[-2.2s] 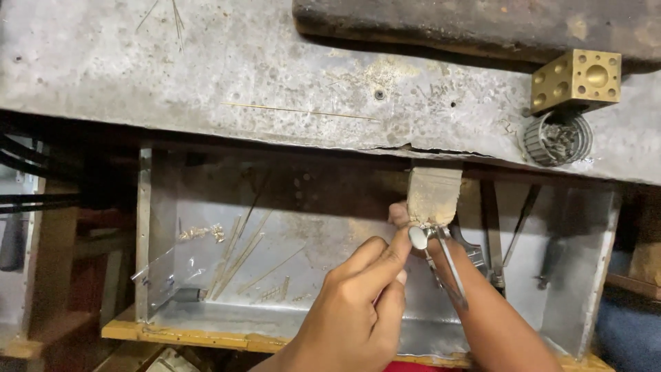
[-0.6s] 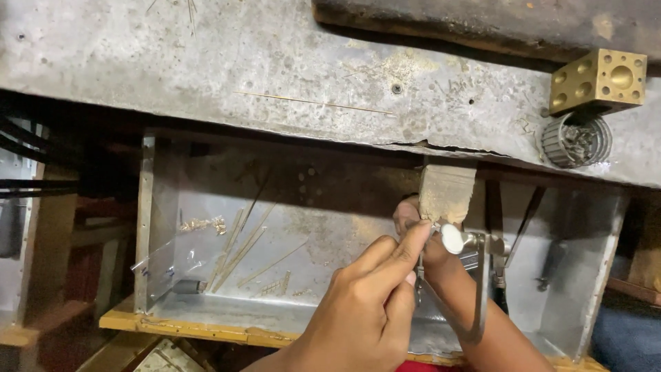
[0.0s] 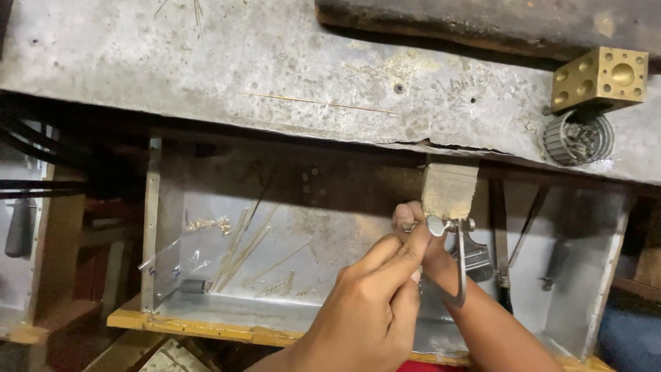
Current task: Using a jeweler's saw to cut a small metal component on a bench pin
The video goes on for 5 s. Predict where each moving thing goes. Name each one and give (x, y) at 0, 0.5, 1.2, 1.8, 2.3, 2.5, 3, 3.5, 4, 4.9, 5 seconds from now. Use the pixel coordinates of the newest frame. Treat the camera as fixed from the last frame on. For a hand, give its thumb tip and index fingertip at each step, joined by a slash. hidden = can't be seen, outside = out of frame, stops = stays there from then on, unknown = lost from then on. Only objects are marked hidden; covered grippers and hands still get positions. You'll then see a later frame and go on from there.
jeweler's saw: (458, 253) (490, 279) (462, 271) (448, 253) (451, 265) (443, 260) (443, 256) (455, 275) (445, 255) (444, 252) (464, 276)
left hand: (409, 277)/(432, 226) (403, 278)/(433, 224) (405, 277)/(433, 228) (404, 277)/(437, 236) (397, 273)/(435, 239) (401, 273)/(431, 257) (392, 273)/(428, 257) (395, 275)/(438, 231) (396, 276)/(432, 244) (394, 276)/(432, 243) (395, 278)/(434, 231)
right hand: (400, 216)/(421, 226) (429, 213)/(410, 213) (399, 215)/(420, 222) (398, 210)/(425, 231) (430, 218)/(419, 218) (403, 219)/(426, 224) (420, 223)/(420, 227) (429, 215)/(417, 221) (400, 207)/(399, 214) (412, 224)/(415, 221) (433, 200)/(417, 214)

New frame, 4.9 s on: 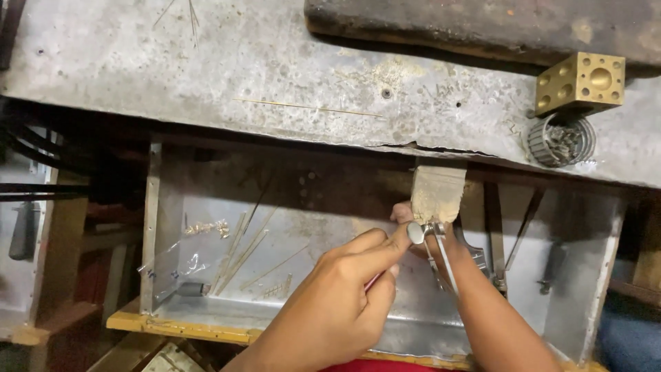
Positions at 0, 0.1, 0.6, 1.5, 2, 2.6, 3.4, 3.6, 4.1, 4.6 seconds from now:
jeweler's saw: (440, 251) (460, 275) (443, 259) (441, 250) (441, 254) (438, 257) (432, 259) (436, 251) (441, 259) (438, 261)
left hand: (386, 272)/(423, 240) (386, 274)/(425, 228) (382, 274)/(424, 232) (382, 269)/(421, 240) (380, 270)/(411, 253) (382, 268)/(396, 275) (388, 266)/(387, 278) (383, 268)/(411, 258) (383, 268)/(382, 288) (387, 267)/(388, 278)
right hand: (408, 223)/(412, 220) (429, 199)/(413, 213) (394, 207)/(408, 219) (391, 207)/(416, 224) (410, 207)/(407, 224) (400, 214)/(405, 224) (398, 226)/(402, 218) (405, 224)/(412, 224) (401, 222)/(417, 225) (397, 220)/(404, 218)

